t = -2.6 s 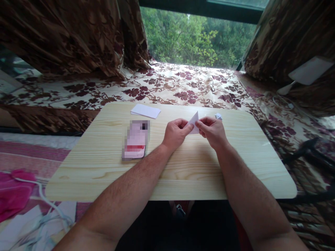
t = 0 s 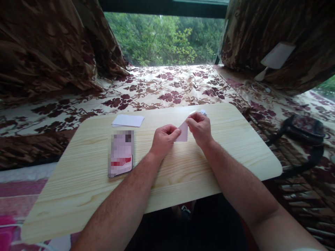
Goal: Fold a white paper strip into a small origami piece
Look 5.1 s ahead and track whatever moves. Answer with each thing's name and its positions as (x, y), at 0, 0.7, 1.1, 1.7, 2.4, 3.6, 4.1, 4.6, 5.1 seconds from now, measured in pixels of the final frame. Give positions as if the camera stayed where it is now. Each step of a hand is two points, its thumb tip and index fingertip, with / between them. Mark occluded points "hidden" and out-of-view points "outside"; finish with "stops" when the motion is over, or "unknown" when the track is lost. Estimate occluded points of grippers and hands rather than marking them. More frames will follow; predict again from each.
right hand: (187, 121)/(188, 122) (183, 121)/(185, 122) (184, 119)/(186, 121) (179, 124)/(181, 123) (184, 124)/(186, 124) (178, 126)/(181, 128) (178, 124)/(182, 127) (179, 124)/(182, 128) (182, 120)/(184, 125)

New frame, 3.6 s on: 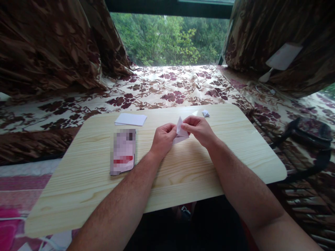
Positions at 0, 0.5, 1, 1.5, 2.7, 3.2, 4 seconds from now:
white folded paper: (181, 132) (182, 132) (185, 136) (187, 137) (180, 123) (176, 123) (178, 125)
left hand: (181, 128)/(180, 132) (181, 128)/(180, 133) (183, 131)/(181, 136) (185, 134)/(183, 138) (180, 126)/(177, 129) (175, 125)/(175, 130) (177, 126)/(176, 131)
right hand: (181, 126)/(183, 128) (181, 124)/(185, 126) (181, 124)/(185, 127) (184, 120)/(187, 125) (182, 121)/(187, 127) (178, 124)/(184, 132) (179, 124)/(182, 127)

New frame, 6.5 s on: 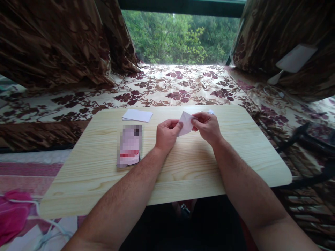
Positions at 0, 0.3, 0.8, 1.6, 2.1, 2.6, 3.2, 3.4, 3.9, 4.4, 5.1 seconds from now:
white folded paper: (186, 123) (187, 124) (187, 126) (183, 129) (184, 130) (184, 129) (183, 127) (183, 127) stops
left hand: (185, 123)/(183, 122) (185, 124)/(183, 121) (185, 124)/(181, 122) (181, 123)/(180, 125) (182, 126)/(180, 128) (182, 126)/(180, 129) (180, 124)/(178, 126) (181, 124)/(179, 126) (179, 125)/(178, 127) (179, 125)/(177, 128) (183, 125)/(180, 127)
right hand: (191, 120)/(190, 119) (193, 120)/(192, 117) (194, 122)/(192, 114) (186, 124)/(189, 120) (186, 124)/(187, 122) (186, 124)/(187, 123) (187, 126)/(184, 123) (187, 125)/(185, 123) (186, 125)/(185, 123) (187, 125)/(184, 123) (186, 124)/(187, 129)

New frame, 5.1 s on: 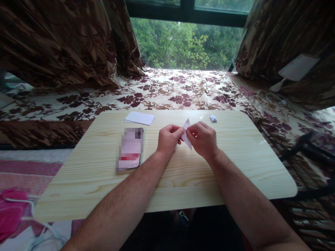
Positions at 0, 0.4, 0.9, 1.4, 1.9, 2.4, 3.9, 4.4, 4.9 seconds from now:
white folded paper: (187, 134) (186, 126) (185, 128) (185, 126) (184, 127) (185, 127) (185, 131) (184, 133) (182, 132)
left hand: (185, 129)/(183, 132) (184, 127)/(182, 127) (183, 126)/(183, 126) (183, 126)/(181, 124) (184, 127)/(183, 125) (184, 127)/(184, 126) (184, 130)/(185, 129) (186, 128)/(184, 127) (183, 125)/(180, 124)
right hand: (188, 129)/(189, 134) (184, 134)/(184, 133) (180, 139)/(178, 140) (181, 135)/(188, 127) (184, 131)/(186, 128) (187, 128)/(185, 128) (188, 131)/(187, 130) (188, 130)/(185, 132) (188, 128)/(188, 129)

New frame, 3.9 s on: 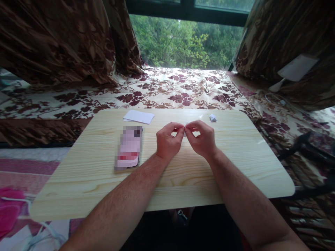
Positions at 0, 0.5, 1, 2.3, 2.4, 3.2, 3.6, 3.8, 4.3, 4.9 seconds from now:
left hand: (183, 129)/(185, 128) (185, 127)/(184, 126) (182, 124)/(180, 123) (183, 124)/(177, 123) (183, 125)/(177, 123) (184, 125)/(178, 124) (185, 126)/(180, 124) (185, 126)/(181, 123) (185, 125)/(183, 128) (184, 125)/(182, 127)

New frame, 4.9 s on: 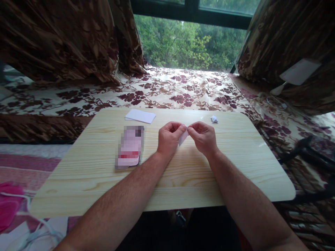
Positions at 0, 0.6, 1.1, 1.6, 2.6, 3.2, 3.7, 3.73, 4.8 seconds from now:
white folded paper: (183, 135) (183, 136) (182, 136) (192, 141) (192, 143) (193, 144) (192, 139) (191, 136) (191, 129)
left hand: (186, 126)/(184, 128) (186, 126)/(182, 128) (185, 125)/(181, 129) (190, 134)/(187, 138) (188, 135)/(186, 140) (190, 138)/(187, 142) (189, 136)/(187, 140) (188, 134)/(186, 139) (188, 131)/(185, 134)
right hand: (187, 128)/(188, 131) (187, 128)/(188, 131) (187, 130)/(187, 132) (191, 131)/(191, 132) (191, 133)/(191, 135) (190, 135)/(191, 137) (188, 131)/(188, 132) (188, 132)/(188, 130) (193, 123)/(193, 130)

